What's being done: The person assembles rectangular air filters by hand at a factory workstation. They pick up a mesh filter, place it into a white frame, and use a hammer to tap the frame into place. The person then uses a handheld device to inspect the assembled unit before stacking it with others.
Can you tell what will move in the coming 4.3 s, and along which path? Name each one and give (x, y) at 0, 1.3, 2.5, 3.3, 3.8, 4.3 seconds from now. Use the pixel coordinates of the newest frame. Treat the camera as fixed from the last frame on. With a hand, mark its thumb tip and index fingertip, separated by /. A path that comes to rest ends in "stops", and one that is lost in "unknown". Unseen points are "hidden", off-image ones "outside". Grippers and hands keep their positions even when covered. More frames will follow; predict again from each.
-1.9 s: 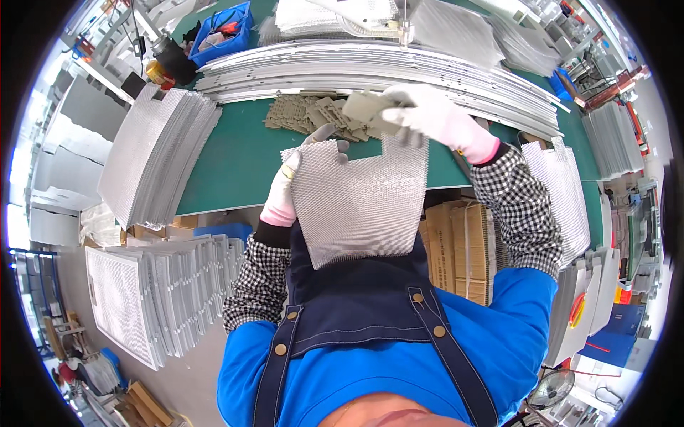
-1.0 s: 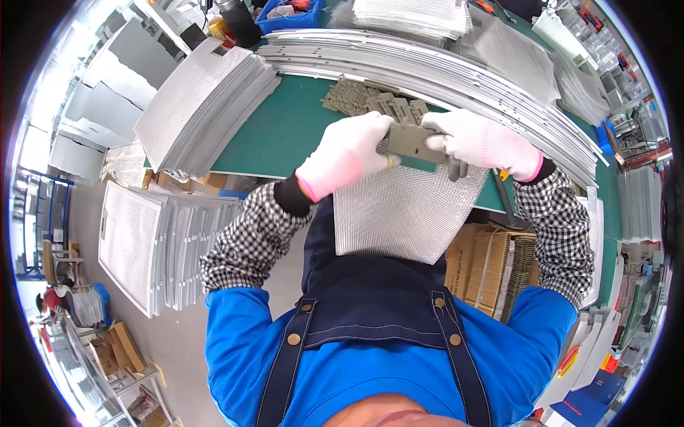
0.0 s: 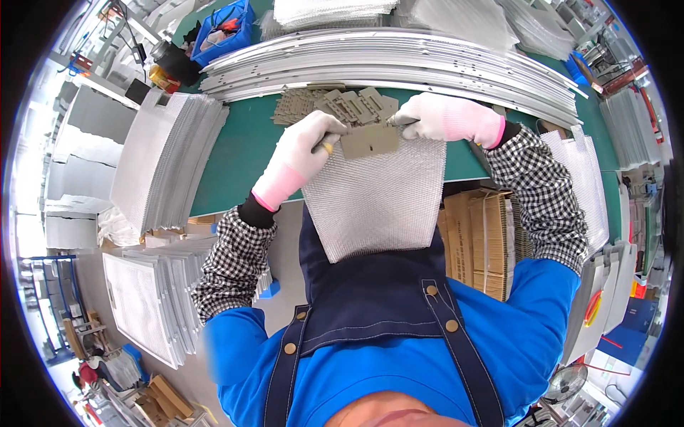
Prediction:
silver mesh filter sheet: (376, 195) (361, 183) (378, 177) (383, 183) (384, 192) (390, 197)
olive-gray plastic latch plate: (370, 142) (353, 133) (368, 124) (382, 131) (402, 144) (405, 154)
white metal frame strip: hidden hidden (385, 40) (350, 45) (377, 126) (393, 139)
left hand: (335, 137)/(341, 126) (302, 141)/(303, 130) (248, 58)/(250, 57) (307, 135)/(315, 135) (335, 148)/(333, 140) (344, 154)/(333, 137)
right hand: (407, 137)/(390, 120) (487, 85)/(484, 80) (491, 90)/(489, 77) (502, 97)/(499, 95) (361, 140)/(351, 123) (405, 150)/(400, 137)

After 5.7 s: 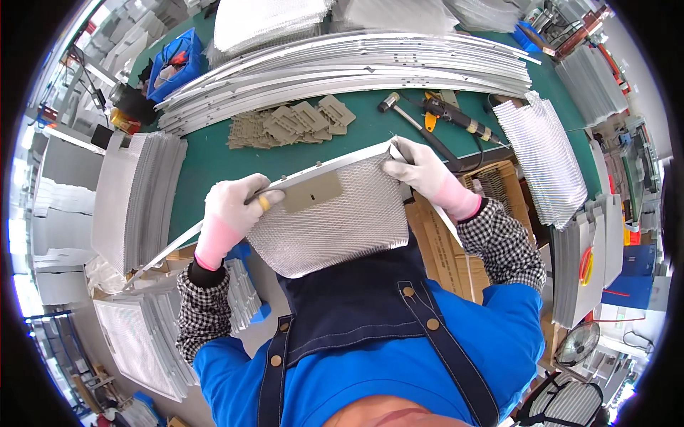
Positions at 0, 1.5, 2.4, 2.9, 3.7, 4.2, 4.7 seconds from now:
silver mesh filter sheet: (331, 222) (325, 210) (340, 160) (434, 121) (368, 93) (361, 78) (354, 45)
olive-gray plastic latch plate: (312, 193) (297, 181) (327, 106) (475, 64) (379, 8) outside outside
white metal frame strip: (308, 173) (290, 164) (300, 106) (461, 55) outside outside outside
left hand: (275, 194)/(263, 189) (255, 182)/(248, 178) (229, 161)/(223, 148) (278, 167)/(264, 127) (266, 158)/(265, 149) (265, 186)/(264, 176) (260, 209)/(258, 196)
right hand: (381, 162)/(384, 158) (386, 220)/(385, 208) (393, 171)/(388, 158) (493, 135)/(490, 125) (436, 130)/(430, 112) (422, 119)/(418, 98) (431, 108)/(425, 77)

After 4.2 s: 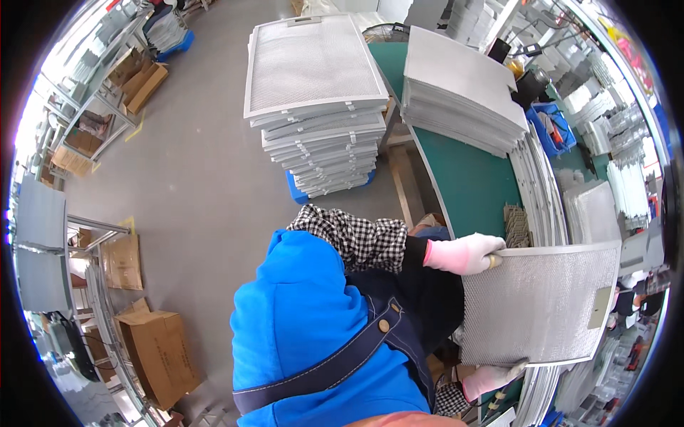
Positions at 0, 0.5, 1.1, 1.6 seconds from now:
silver mesh filter sheet: (537, 306) (559, 307) (609, 325) (580, 315)
olive-gray plastic latch plate: (600, 307) (625, 308) hidden hidden
white metal frame strip: (613, 305) (637, 307) hidden (656, 233)
left hand: (498, 261)/(500, 255) (488, 262)/(491, 255) (513, 271)/(517, 265) (481, 338)/(486, 325)
right hand: (520, 364)/(530, 357) (532, 371)/(549, 363) (585, 406)/(611, 383) (590, 372)/(599, 362)

